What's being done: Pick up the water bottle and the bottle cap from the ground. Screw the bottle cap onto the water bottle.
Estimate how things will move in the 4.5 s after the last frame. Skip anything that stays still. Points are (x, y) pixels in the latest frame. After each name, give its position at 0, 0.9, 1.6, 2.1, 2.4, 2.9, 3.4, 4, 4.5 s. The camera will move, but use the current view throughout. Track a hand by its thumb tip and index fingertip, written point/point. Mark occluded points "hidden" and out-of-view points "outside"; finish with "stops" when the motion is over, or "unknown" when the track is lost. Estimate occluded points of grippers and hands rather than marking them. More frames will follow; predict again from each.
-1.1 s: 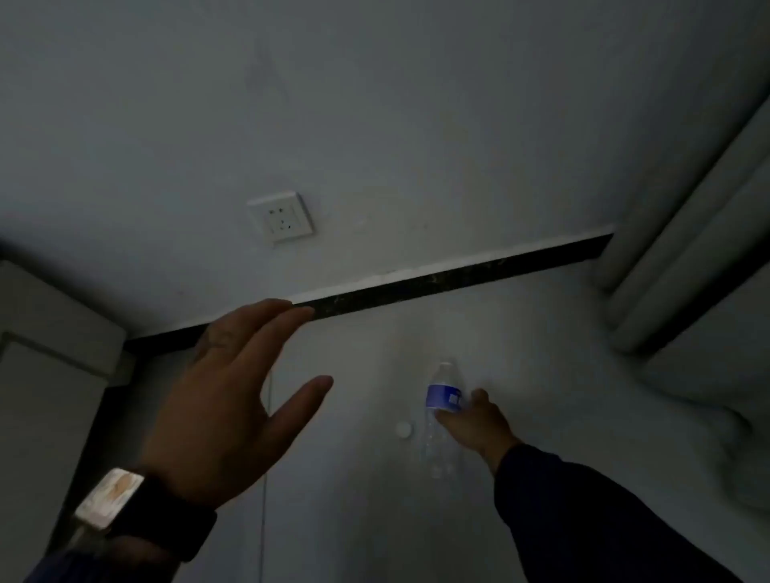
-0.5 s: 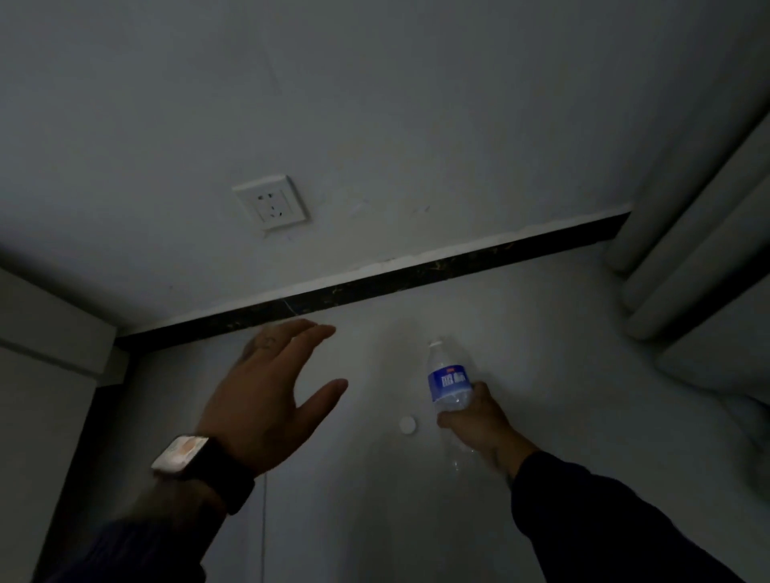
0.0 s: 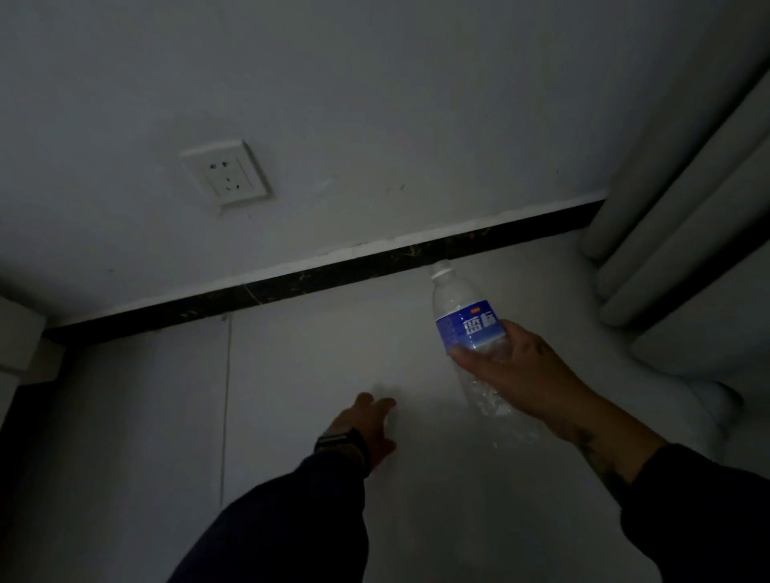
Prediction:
clear plastic water bottle with blue label: (484, 355) (415, 312) (415, 294) (418, 286) (419, 282) (422, 277) (418, 272) (408, 250) hidden
small white bottle cap: (352, 381) (215, 174) (177, 167) (214, 251) (217, 266) (225, 270) (216, 247) hidden hidden
left hand: (394, 443)/(391, 399) (249, 194)/(245, 146) (205, 203)/(220, 140) (222, 220)/(257, 250) (239, 201)/(262, 290) (244, 219)/(269, 293) (238, 205)/(269, 234) outside unknown
right hand: (454, 349)/(467, 332) (378, 298)/(392, 305) (362, 308)/(466, 352) unknown

